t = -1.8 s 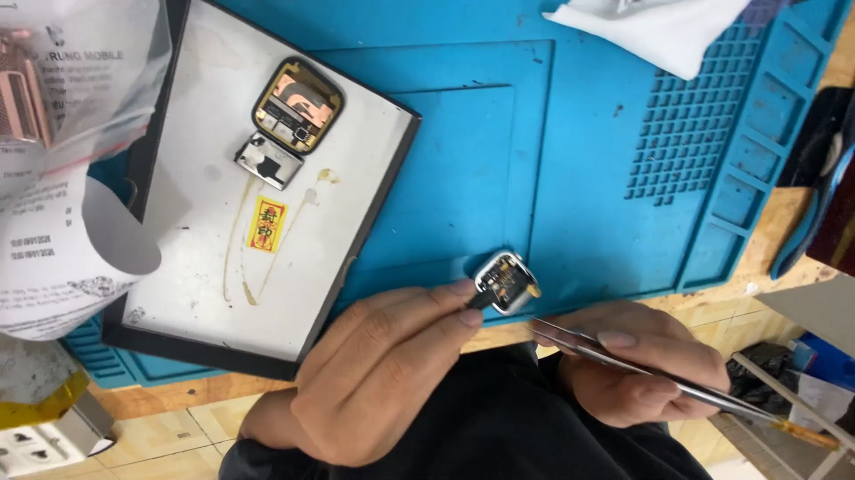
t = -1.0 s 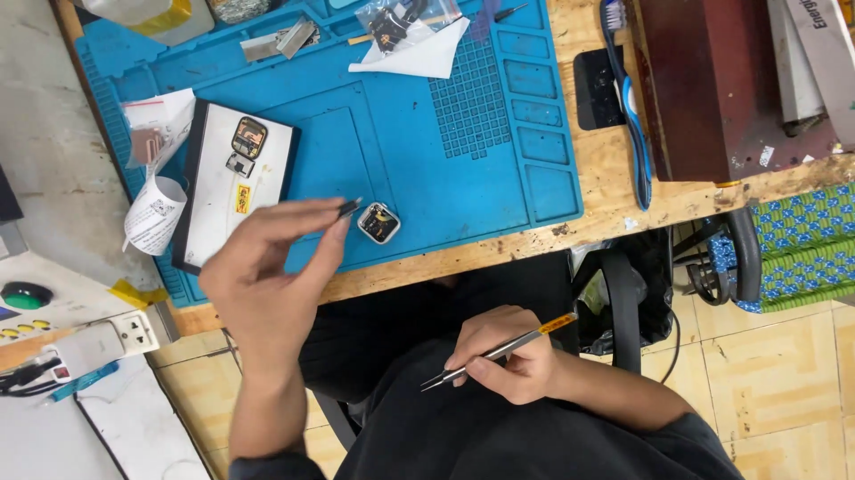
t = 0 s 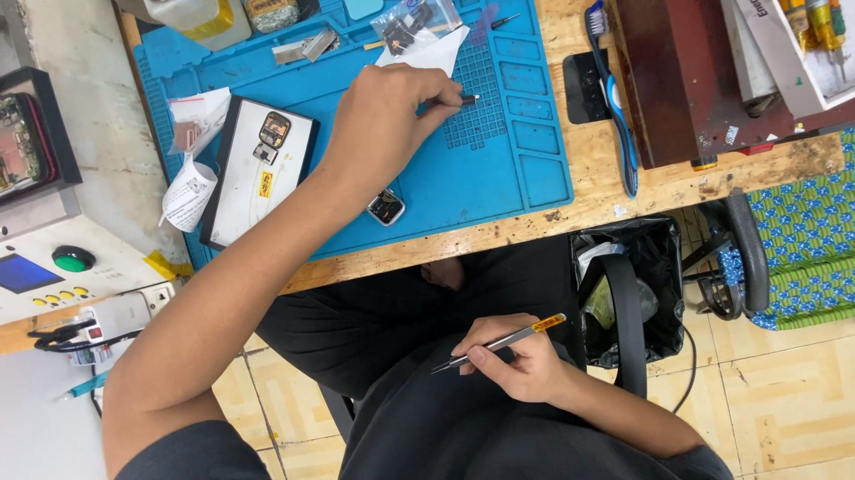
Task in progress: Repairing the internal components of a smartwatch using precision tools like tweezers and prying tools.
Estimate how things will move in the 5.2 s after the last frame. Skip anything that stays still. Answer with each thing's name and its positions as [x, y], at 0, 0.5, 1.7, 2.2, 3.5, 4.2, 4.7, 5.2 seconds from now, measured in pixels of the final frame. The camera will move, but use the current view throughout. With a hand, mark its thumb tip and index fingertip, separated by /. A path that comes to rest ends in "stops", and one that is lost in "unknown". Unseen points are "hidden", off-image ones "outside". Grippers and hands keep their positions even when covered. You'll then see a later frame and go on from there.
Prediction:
open silver smartwatch case: [387, 207] [387, 207] [377, 199] [378, 197] [375, 190] [375, 186] [374, 197] [381, 206]
metal tweezers with yellow tape: [500, 343] [548, 278] [428, 209] [430, 219] [435, 138] [425, 153] [436, 178] [455, 159]
left hand: [454, 108]/[457, 106] [345, 206]/[300, 177] [361, 196]/[339, 174] [368, 193]/[333, 167] [346, 190]/[338, 167] [361, 183]/[335, 149] [342, 196]/[331, 167] [371, 202]/[355, 172]
right hand: [469, 349]/[454, 351] [525, 284]/[496, 270] [417, 217]/[425, 200] [419, 228]/[424, 208] [408, 151]/[412, 158] [403, 162]/[412, 161] [411, 184]/[418, 178] [411, 168]/[401, 169]

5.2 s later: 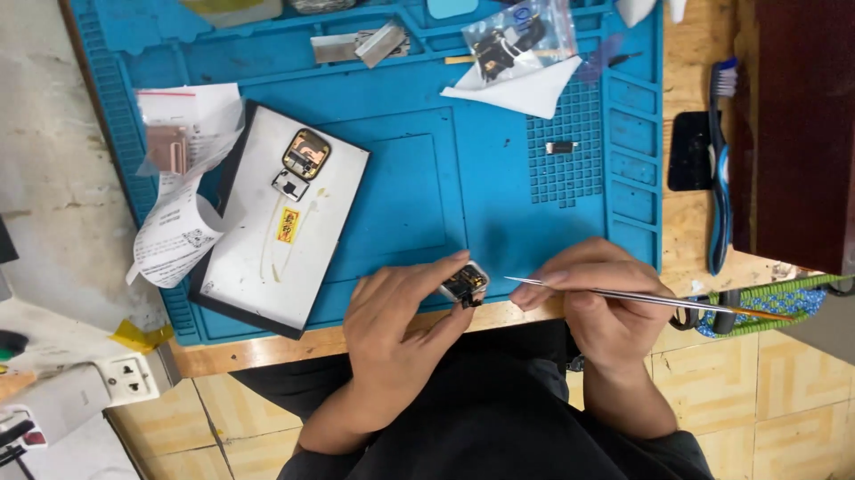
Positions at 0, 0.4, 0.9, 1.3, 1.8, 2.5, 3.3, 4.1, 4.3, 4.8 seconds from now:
metal tweezers with yellow tape: [648, 299] [652, 289] [594, 284] [583, 290] [577, 286] [572, 277] [569, 255] [596, 289] [609, 297] [594, 306]
left hand: [467, 290]/[463, 262] [478, 300]/[467, 267] [443, 279]/[454, 259] [447, 273]/[456, 257] [454, 266]/[455, 257] [447, 266]/[454, 258] [454, 268]/[455, 260] [476, 308]/[449, 267] [472, 310]/[449, 267] [486, 317]/[450, 264]
right hand: [575, 294]/[540, 277] [571, 287]/[562, 267] [539, 289]/[529, 280] [524, 290]/[522, 281] [520, 286]/[519, 279] [514, 277]/[515, 272] [519, 264]/[517, 261] [615, 281]/[548, 289] [630, 302]/[577, 303] [566, 317]/[542, 287]

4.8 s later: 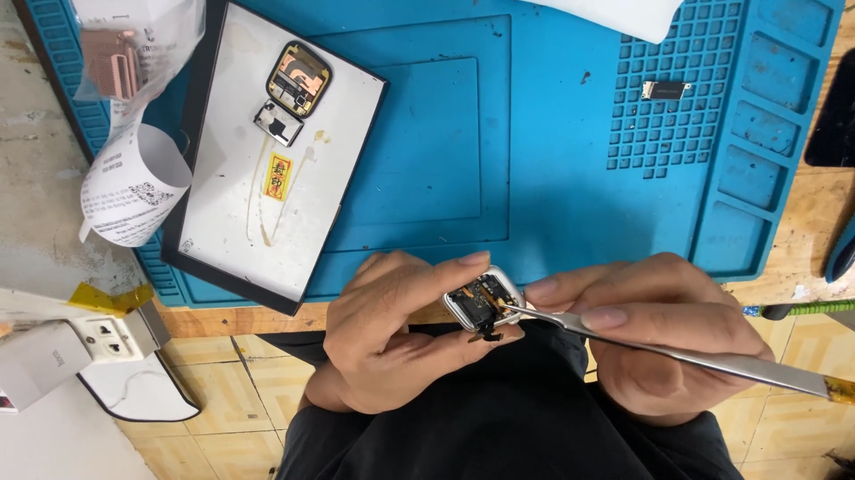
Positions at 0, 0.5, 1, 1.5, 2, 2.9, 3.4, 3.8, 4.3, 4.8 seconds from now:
open silver smartwatch case: [484, 299] [482, 293] [487, 293] [477, 287] [478, 285] [474, 292] [480, 286] [476, 283] stops
metal tweezers with yellow tape: [688, 356] [672, 351] [673, 349] [665, 347] [661, 327] [662, 299] [674, 330] [661, 303] [653, 301] [653, 296]
left hand: [518, 332]/[477, 261] [498, 302]/[473, 262] [508, 302]/[478, 263] [493, 296]/[466, 256] [498, 293]/[464, 255] [476, 289]/[459, 263] [473, 277]/[467, 270] [489, 278]/[464, 262] [478, 271]/[462, 261] [480, 271]/[465, 265]
right hand: [640, 364]/[606, 311] [620, 344]/[589, 301] [626, 335]/[588, 299] [609, 333]/[575, 294] [602, 303]/[579, 285] [626, 285]/[578, 271] [632, 313]/[586, 287] [629, 298]/[582, 277] [626, 301]/[578, 273] [618, 292]/[576, 271]

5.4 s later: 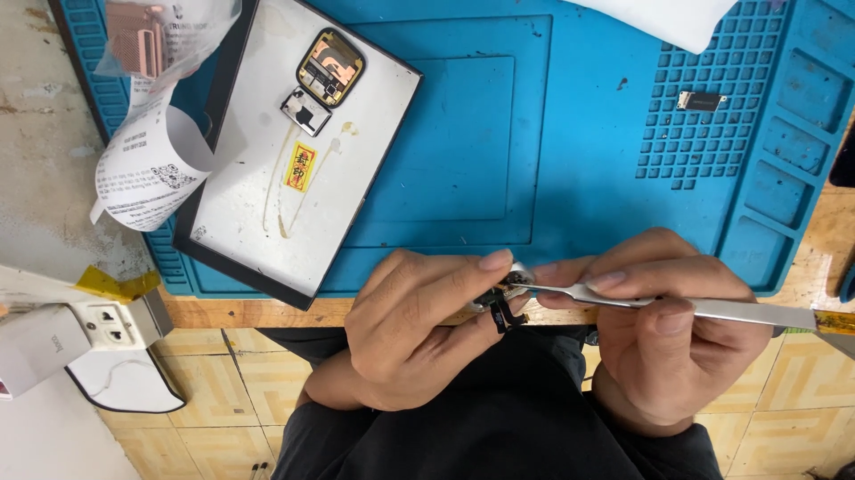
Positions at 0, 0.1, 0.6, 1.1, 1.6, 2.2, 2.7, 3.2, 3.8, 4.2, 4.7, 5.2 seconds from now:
open silver smartwatch case: [502, 289] [501, 290] [501, 289] [501, 289] [499, 240] [518, 279] [501, 253] [489, 230] [491, 219] stops
metal tweezers with yellow tape: [695, 308] [693, 308] [695, 310] [696, 310] [736, 330] [721, 437] [625, 393] [594, 334] [585, 312] stops
left hand: [520, 287]/[496, 261] [520, 288]/[496, 263] [517, 298]/[493, 260] [523, 298]/[493, 257] [550, 251]/[477, 215] [508, 323]/[484, 273] [471, 277]/[464, 261] [488, 260]/[489, 236] [465, 234]/[491, 242] [491, 242]/[482, 201] [489, 244]/[466, 196] [488, 244]/[459, 193]
right hand: [665, 304]/[611, 284] [663, 305]/[613, 283] [663, 306]/[614, 284] [667, 303]/[618, 288] [717, 326]/[657, 275] [659, 390]/[652, 357] [557, 349]/[562, 323] [536, 315]/[533, 281] [528, 296]/[528, 260] [532, 297]/[532, 257] [528, 303]/[530, 263] [528, 292]/[529, 262]

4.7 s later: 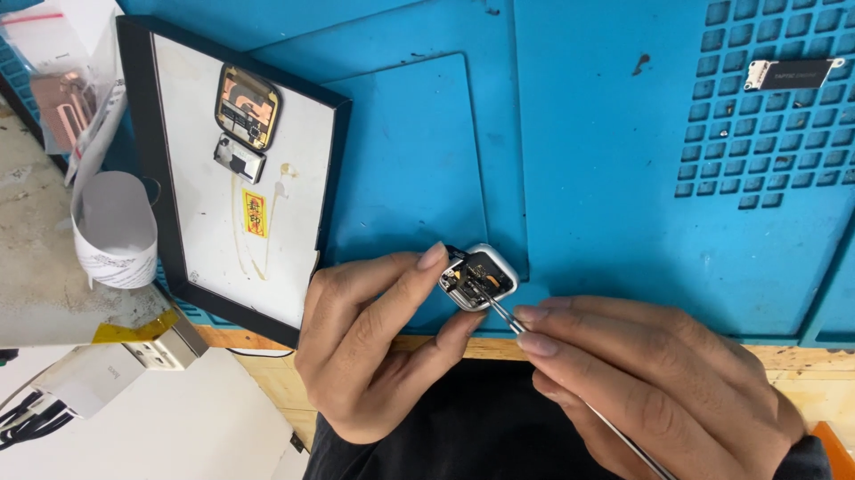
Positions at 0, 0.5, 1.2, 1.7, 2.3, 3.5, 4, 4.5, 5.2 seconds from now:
open silver smartwatch case: [478, 277] [479, 276] [479, 280] [480, 282] [482, 287] [477, 284] [469, 282] [468, 286] [446, 472]
metal tweezers with yellow tape: [601, 416] [603, 414] [609, 422] [588, 420] [546, 386] [577, 408] [583, 414] [592, 415] outside
left hand: [480, 302]/[433, 259] [481, 299]/[422, 256] [479, 309]/[400, 256] [483, 308]/[404, 265] [480, 313]/[401, 266] [480, 305]/[401, 272] [475, 301]/[384, 277] [469, 307]/[394, 283] [473, 462]/[376, 466]
right hand: [529, 382]/[526, 340] [528, 369]/[526, 337] [539, 392]/[537, 350] [515, 361]/[517, 335] [517, 362]/[506, 352] [521, 390]/[516, 341] [525, 388]/[517, 341] [552, 404]/[535, 351] outside

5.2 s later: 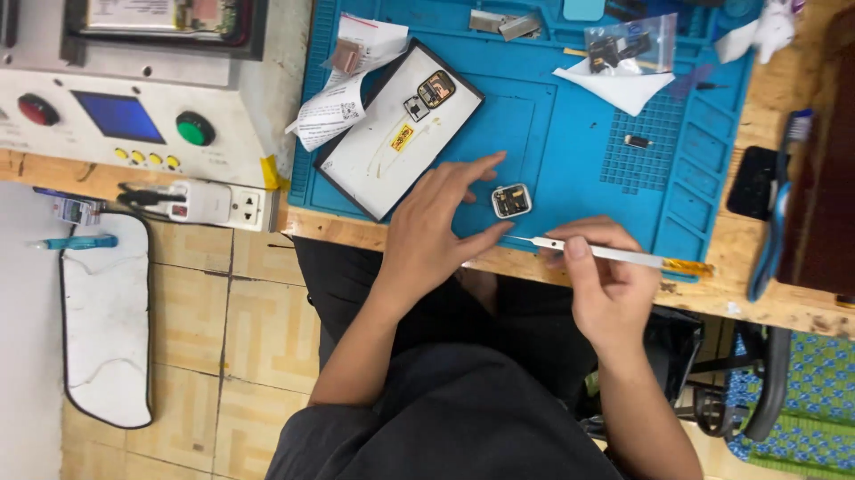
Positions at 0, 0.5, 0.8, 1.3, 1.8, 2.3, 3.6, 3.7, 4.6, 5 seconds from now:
open silver smartwatch case: [510, 201] [502, 271] [488, 290] [374, 217] [436, 160] [432, 174] [441, 184] stops
metal tweezers with yellow tape: [615, 255] [645, 311] [641, 329] [549, 163] [565, 127] [557, 131] [580, 167] [583, 168] [578, 162] [574, 160]
left hand: [510, 225]/[503, 160] [506, 284]/[496, 225] [494, 305]/[476, 248] [383, 265]/[297, 171] [414, 199]/[345, 120] [410, 218]/[342, 133] [414, 212]/[374, 115] [413, 214]/[373, 117] [412, 207]/[372, 123] [412, 205]/[366, 123]
right hand: [574, 238]/[558, 239] [609, 294]/[589, 325] [613, 309]/[596, 347] [460, 219]/[438, 102] [461, 197]/[462, 123] [462, 206]/[460, 138] [469, 233]/[473, 147] [469, 235]/[473, 150] [461, 234]/[469, 145] [468, 229]/[470, 149]

